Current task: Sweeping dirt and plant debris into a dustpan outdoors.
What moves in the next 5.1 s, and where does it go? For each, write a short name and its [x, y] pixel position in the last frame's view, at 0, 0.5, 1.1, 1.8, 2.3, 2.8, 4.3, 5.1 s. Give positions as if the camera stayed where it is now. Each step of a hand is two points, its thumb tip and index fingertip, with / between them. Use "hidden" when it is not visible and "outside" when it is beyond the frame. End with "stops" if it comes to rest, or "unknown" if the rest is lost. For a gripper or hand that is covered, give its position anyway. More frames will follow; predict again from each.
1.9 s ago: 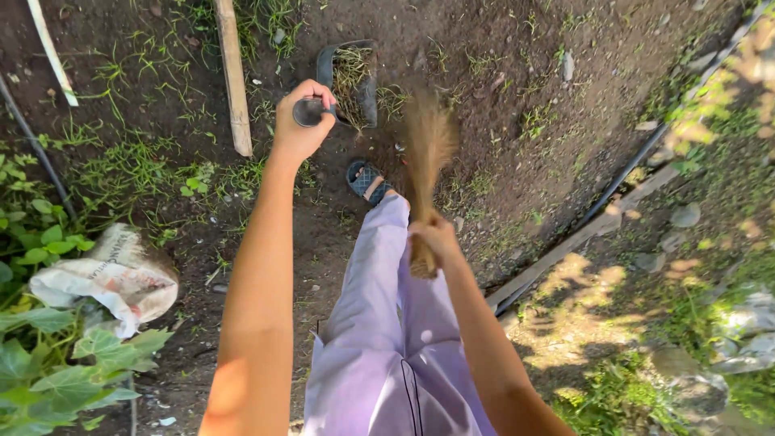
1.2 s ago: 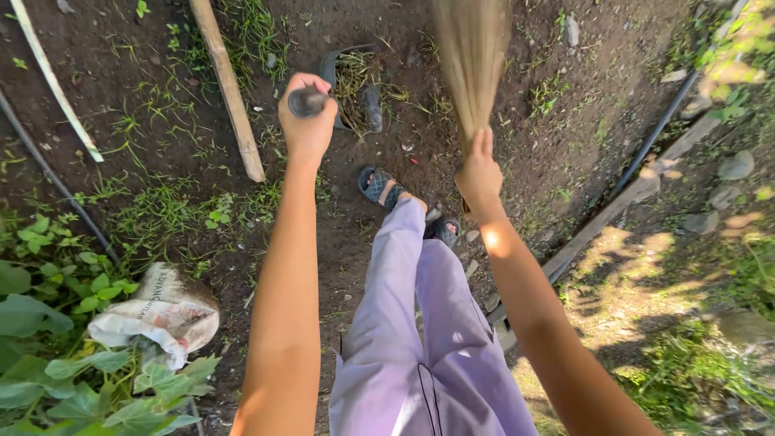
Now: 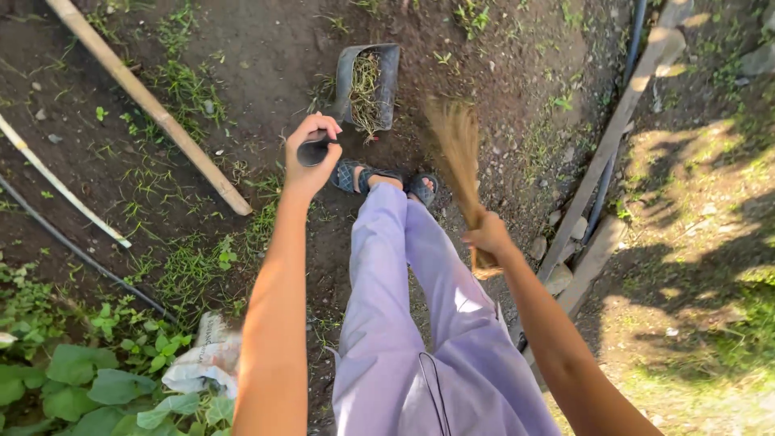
stick broom: [463, 176] [516, 134] [484, 131] [484, 120] [529, 179] [506, 143] [513, 91] [534, 115]
black long-handled dustpan: [358, 94] [393, 87] [394, 81] [406, 79] [419, 77] [450, 70] outside outside
left hand: [334, 143]/[329, 137] [361, 122]/[356, 112] [356, 117]/[353, 107] [364, 121]/[361, 111] [364, 127]/[362, 114] [403, 120]/[399, 106] [441, 11]/outside [423, 15]/outside
right hand: [463, 237]/[466, 213] [511, 210]/[524, 172] [507, 213]/[514, 175] [491, 178]/[482, 172] [545, 237]/[530, 220] [508, 187]/[503, 189] [537, 185]/[538, 145] [523, 190]/[529, 162]

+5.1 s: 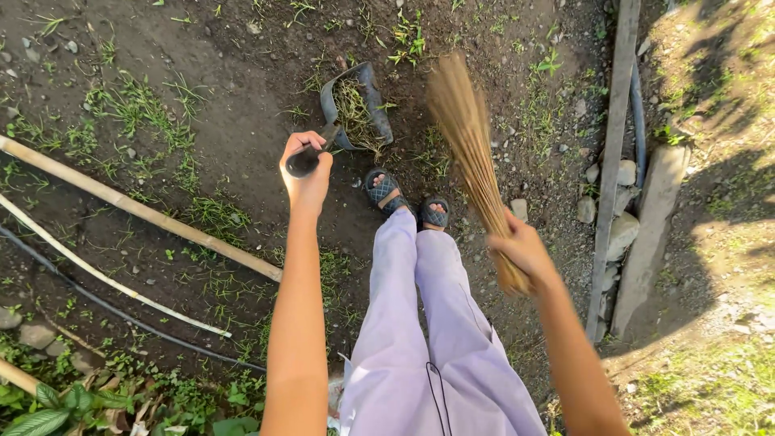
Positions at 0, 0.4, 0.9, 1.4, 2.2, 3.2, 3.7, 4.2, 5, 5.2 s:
stick broom: [475, 167] [408, 190] [473, 177] [531, 277] outside outside outside outside outside outside
black long-handled dustpan: [349, 113] [344, 113] [367, 121] [488, 221] outside outside outside outside outside outside
left hand: [325, 156]/[318, 148] [329, 157]/[322, 149] [316, 202]/[307, 198] [448, 266]/[436, 266] outside outside outside outside outside outside
right hand: [486, 246]/[489, 209] [451, 274]/[449, 228] [467, 254]/[478, 224] [515, 307]/[501, 309] outside outside outside outside outside outside

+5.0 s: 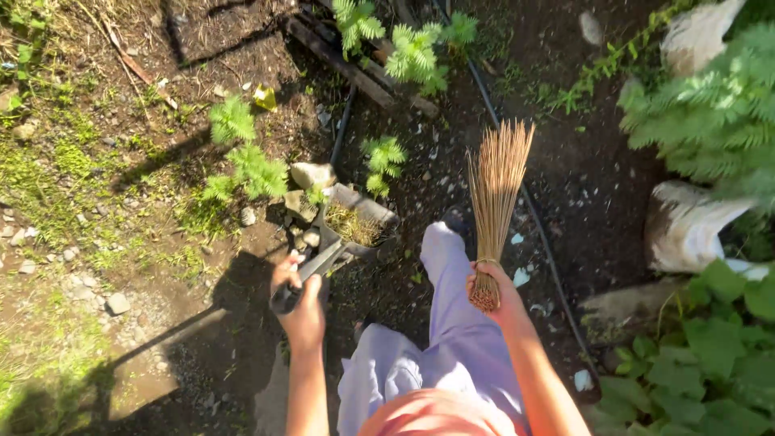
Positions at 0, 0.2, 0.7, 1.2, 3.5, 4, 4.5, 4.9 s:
stick broom: [494, 208] [521, 121] [509, 15] outside outside outside outside outside
black long-handled dustpan: [348, 228] [389, 143] [405, 8] outside hidden outside outside outside
left hand: [317, 274]/[301, 282] [344, 197]/[330, 202] [371, 81]/[356, 80] [361, 13]/[350, 17] unknown
right hand: [483, 265]/[477, 264] [522, 173]/[518, 168] [511, 19]/[508, 26] outside outside outside outside outside

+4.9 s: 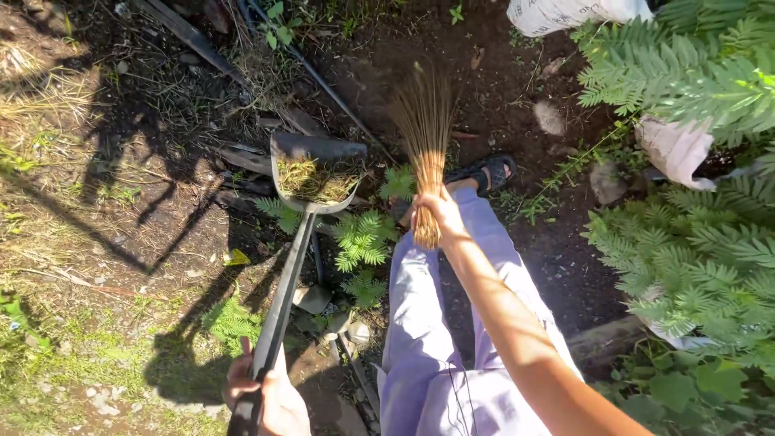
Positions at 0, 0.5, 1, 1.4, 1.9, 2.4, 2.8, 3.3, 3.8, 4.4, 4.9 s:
stick broom: [426, 155] [519, 150] [473, 204] [416, 166] [404, 172] [373, 178] [347, 160] [352, 150] [347, 144] [438, 101] outside
black long-handled dustpan: [314, 184] [370, 100] [370, 75] [359, 69] [343, 63] [326, 59] [315, 58] [309, 55] [306, 63] [302, 85] [333, 111]
left hand: [271, 371]/[256, 373] [301, 177]/[293, 168] [325, 115]/[323, 105] [330, 122]/[328, 111] [311, 115]/[314, 103] [309, 116]/[315, 107] [311, 124]/[315, 113] [304, 115]/[305, 103] [295, 105]/[295, 96] [271, 197]/[256, 195] [376, 177]/[363, 188]
right hand: [413, 204]/[417, 188] [492, 229]/[509, 198] [456, 277]/[465, 249] [414, 236]/[422, 213] [387, 235]/[394, 216] [370, 229]/[370, 219] [352, 206]/[350, 197] [349, 194]/[357, 187] [348, 195]/[354, 183] [498, 205]/[503, 136] outside

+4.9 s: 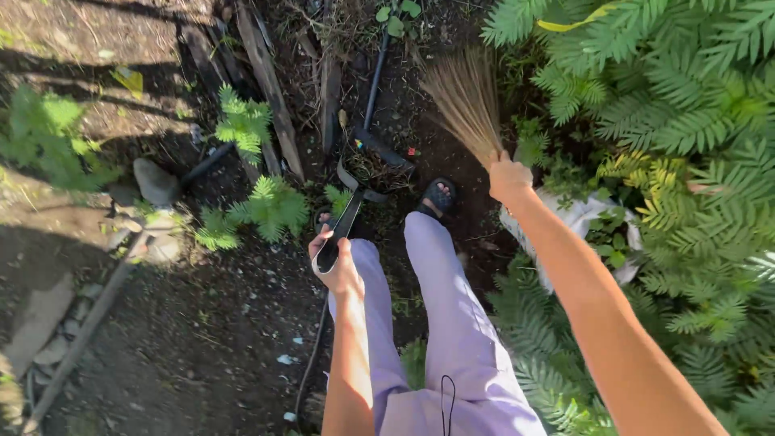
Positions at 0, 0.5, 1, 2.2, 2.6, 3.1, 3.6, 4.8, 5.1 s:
stick broom: [475, 121] [457, 125] [452, 152] [360, 206] [337, 212] [337, 216] [335, 215] [365, 337] [330, 383]
black long-handled dustpan: [369, 170] [354, 174] [345, 202] [326, 261] [324, 269] [332, 277] [318, 296] [309, 366] outside
left hand: [345, 239]/[329, 236] [341, 248]/[326, 249] [356, 285]/[345, 285] [349, 316]/[340, 323] [362, 326]/[353, 333] [374, 344]/[365, 354] [368, 354]/[359, 363] [373, 422]/[370, 432] outside
right hand: [503, 188]/[498, 149] [516, 190]/[503, 149] [518, 210]/[503, 168] [438, 195]/[395, 190] [398, 201]/[372, 192] [391, 213]/[371, 204] [398, 225]/[377, 205] [429, 340]/[396, 322] [417, 393]/[369, 356]

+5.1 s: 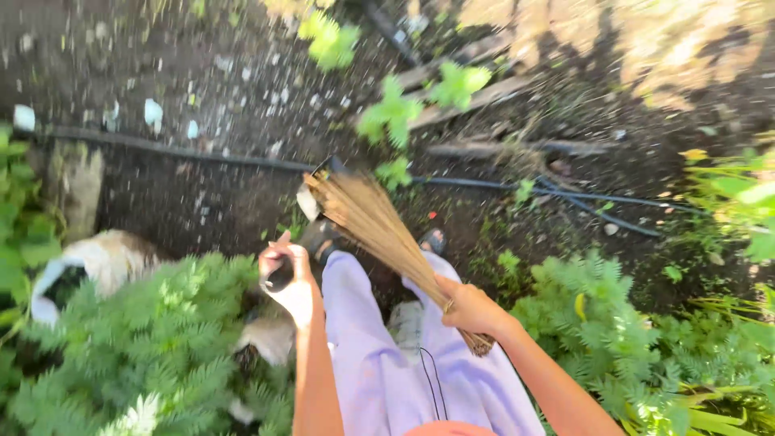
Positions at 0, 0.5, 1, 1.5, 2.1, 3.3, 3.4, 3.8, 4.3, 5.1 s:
stick broom: [390, 245] [523, 194] [607, 83] outside outside outside outside outside outside outside
black long-handled dustpan: [322, 194] [486, 112] outside outside outside outside outside outside outside outside
left hand: [299, 245]/[289, 254] [396, 169]/[375, 172] outside outside outside outside outside outside outside outside
right hand: [446, 319]/[437, 274] [571, 311]/[568, 246] [645, 184]/[640, 130] outside outside outside outside outside outside outside

